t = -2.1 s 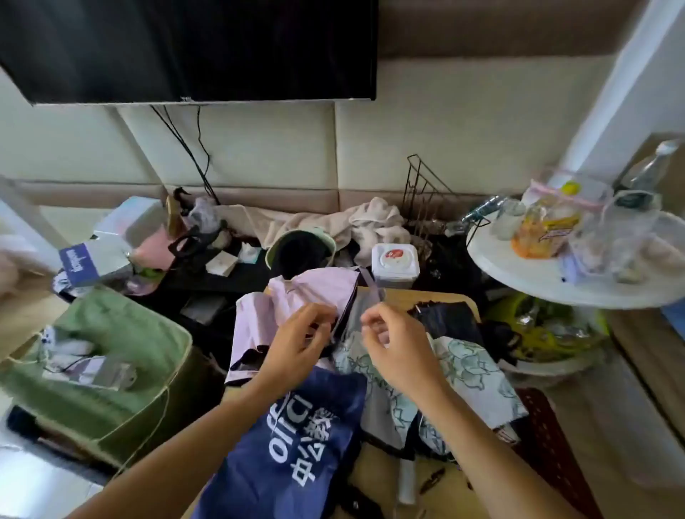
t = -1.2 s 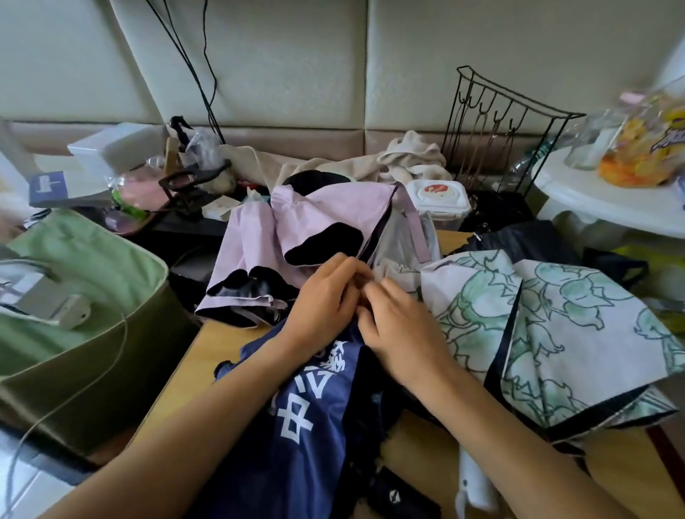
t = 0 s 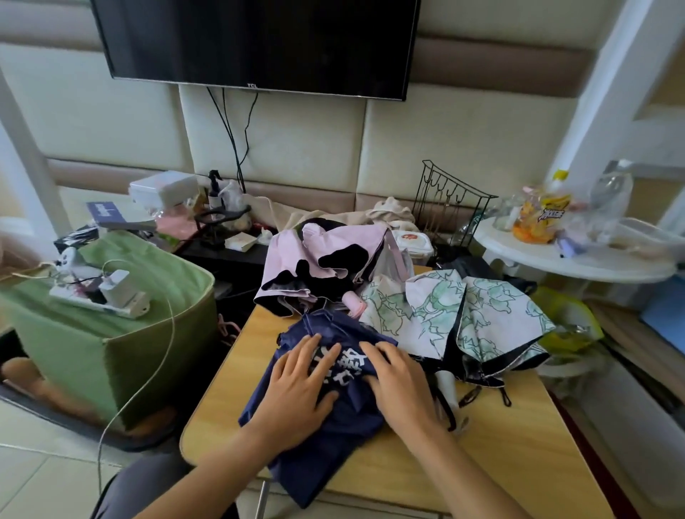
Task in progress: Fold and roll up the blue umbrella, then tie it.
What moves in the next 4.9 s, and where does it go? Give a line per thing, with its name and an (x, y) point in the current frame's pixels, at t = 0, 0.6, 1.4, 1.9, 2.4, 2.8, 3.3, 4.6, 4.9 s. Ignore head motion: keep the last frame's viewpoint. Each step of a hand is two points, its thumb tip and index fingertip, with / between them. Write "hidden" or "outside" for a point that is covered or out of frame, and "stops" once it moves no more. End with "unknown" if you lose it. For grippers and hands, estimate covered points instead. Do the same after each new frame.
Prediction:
navy blue folding umbrella with white lettering: (326, 385) (329, 370) (357, 363) (357, 352) (359, 347) (354, 352) (355, 357) (357, 353) (360, 354)
left hand: (335, 392)/(336, 347) (340, 367)/(338, 332) (339, 366)/(339, 337) (319, 351)/(322, 340) (333, 365)/(321, 355) (306, 360)/(305, 356) (318, 386)/(319, 375) (301, 413)/(308, 419) (304, 417)/(304, 426)
right hand: (367, 379)/(364, 344) (364, 361)/(364, 328) (389, 354)/(378, 322) (402, 358)/(392, 318) (378, 362)/(374, 347) (362, 381)/(356, 355) (388, 359)/(375, 350) (340, 402)/(335, 403) (336, 388)/(318, 378)

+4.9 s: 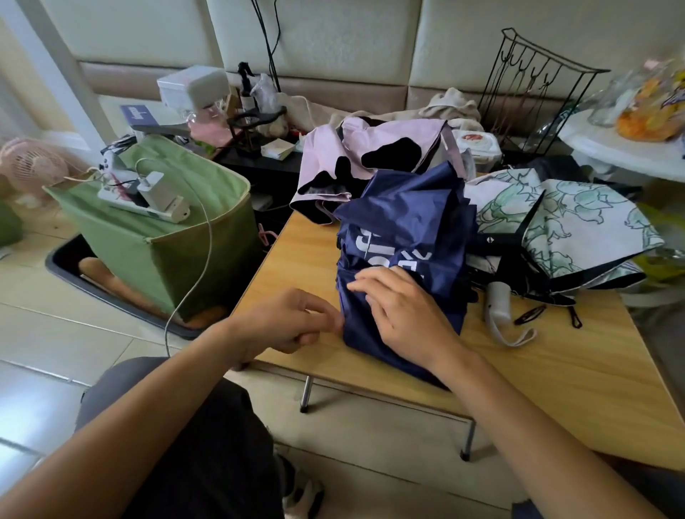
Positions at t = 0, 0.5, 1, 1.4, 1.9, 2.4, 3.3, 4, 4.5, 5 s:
navy blue folding umbrella with white lettering: (405, 262) (403, 267) (404, 267) (402, 273) (403, 273) (399, 272) (400, 276) (401, 266) stops
left hand: (341, 323)/(341, 332) (353, 327)/(352, 327) (346, 328)/(335, 344) (342, 295)/(338, 292) (363, 350)/(355, 281) (369, 345)/(357, 281) (352, 295)/(354, 291) (357, 274)/(357, 289) (339, 297)/(358, 278) (371, 297)/(370, 290)
right hand: (376, 297)/(356, 287) (363, 308)/(349, 288) (365, 308)/(351, 286) (354, 324)/(345, 284) (362, 356)/(362, 293) (401, 291)/(394, 271) (389, 269)/(391, 230) (354, 286)/(375, 277) (365, 313)/(374, 294) (392, 287)/(385, 270)

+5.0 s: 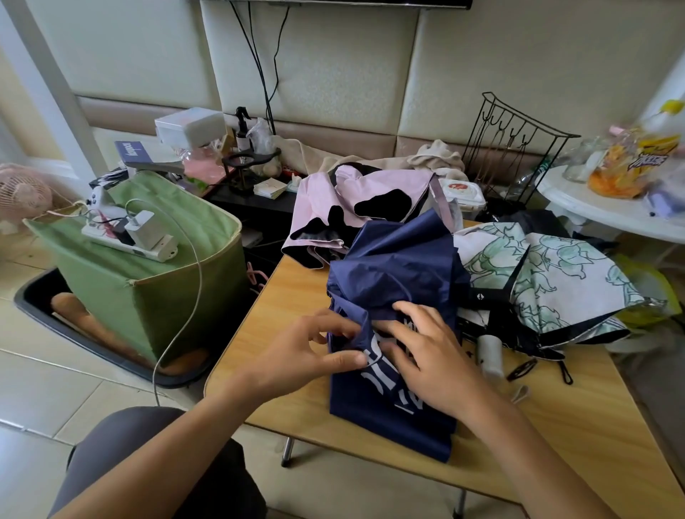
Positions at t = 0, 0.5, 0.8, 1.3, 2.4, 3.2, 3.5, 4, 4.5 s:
left hand: (365, 356)/(363, 345) (356, 333)/(351, 342) (353, 345)/(345, 357) (350, 349)/(340, 364) (349, 355)/(344, 371) (349, 393)/(340, 378) (356, 344)/(346, 340) (351, 316)/(355, 313) (348, 320)/(354, 315)
right hand: (385, 340)/(377, 321) (366, 359)/(409, 354) (449, 336)/(459, 374) (432, 371)/(447, 394) (482, 412)/(442, 408) (436, 381)/(441, 388) (363, 385)/(386, 355) (365, 299)/(374, 278) (346, 272)/(357, 275)

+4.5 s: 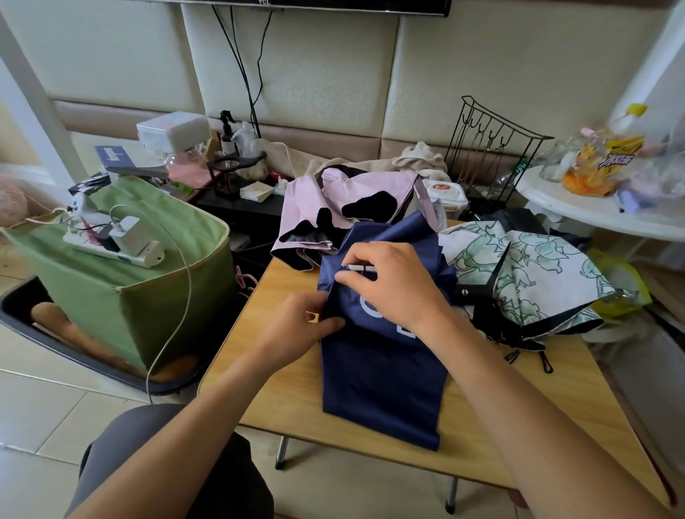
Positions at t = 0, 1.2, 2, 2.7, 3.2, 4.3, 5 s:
left hand: (339, 320)/(344, 314) (333, 293)/(337, 299) (327, 346)/(336, 340) (345, 356)/(341, 351) (341, 315)/(332, 275) (337, 311)/(358, 277) (318, 361)/(364, 341)
right hand: (336, 273)/(346, 275) (343, 292)/(352, 289) (375, 364)/(367, 357) (369, 363)/(377, 361) (392, 276)/(394, 285) (408, 322)/(383, 289) (390, 406)/(362, 356)

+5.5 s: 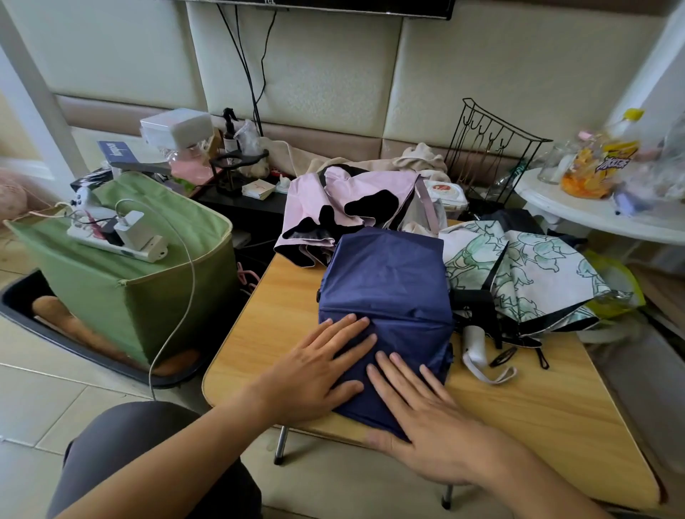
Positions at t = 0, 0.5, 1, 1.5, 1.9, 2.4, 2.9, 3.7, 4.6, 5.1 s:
navy blue folding umbrella with white lettering: (385, 326) (382, 336) (378, 336) (378, 339) (381, 335) (384, 328) (385, 322) (385, 322) (383, 333) (385, 330)
left hand: (363, 379)/(375, 333) (363, 383)/(375, 334) (309, 272)/(338, 311) (311, 276)/(325, 304) (334, 271)/(318, 258) (325, 256)/(320, 258) (326, 247)/(312, 244) (327, 253)/(321, 247) (339, 323)/(347, 315) (348, 382)/(360, 338)
right hand: (362, 429)/(367, 360) (382, 283)/(378, 264) (361, 297)/(356, 279) (396, 317)/(401, 306) (380, 264)/(385, 258) (394, 252)/(399, 251) (399, 240)/(406, 223) (406, 216)/(407, 220) (394, 385)/(397, 382) (384, 356)/(392, 366)

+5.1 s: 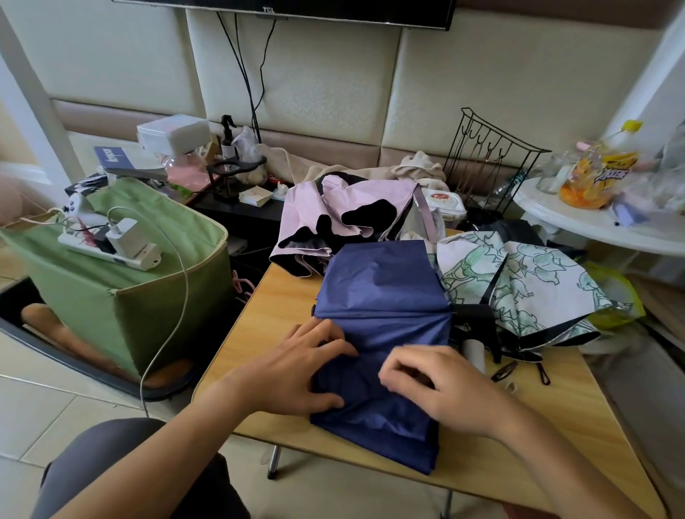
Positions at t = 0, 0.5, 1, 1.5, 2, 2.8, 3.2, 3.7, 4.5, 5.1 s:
navy blue folding umbrella with white lettering: (382, 345) (381, 346) (380, 349) (380, 356) (376, 360) (377, 370) (375, 369) (373, 369) stops
left hand: (344, 398)/(357, 352) (344, 376)/(341, 352) (338, 389)/(346, 355) (345, 382)/(351, 353) (327, 303)/(303, 288) (315, 306)/(324, 287) (317, 306)/(318, 290) (312, 291)/(323, 311) (322, 293)/(322, 292) (332, 307)/(337, 292)
right hand: (381, 373)/(389, 383) (344, 392)/(340, 334) (410, 243)/(415, 231) (385, 276)/(381, 271) (373, 283)/(366, 275) (392, 310)/(390, 308) (389, 309)/(385, 311) (396, 304)/(393, 309) (398, 291)/(392, 297) (325, 271)/(328, 276)

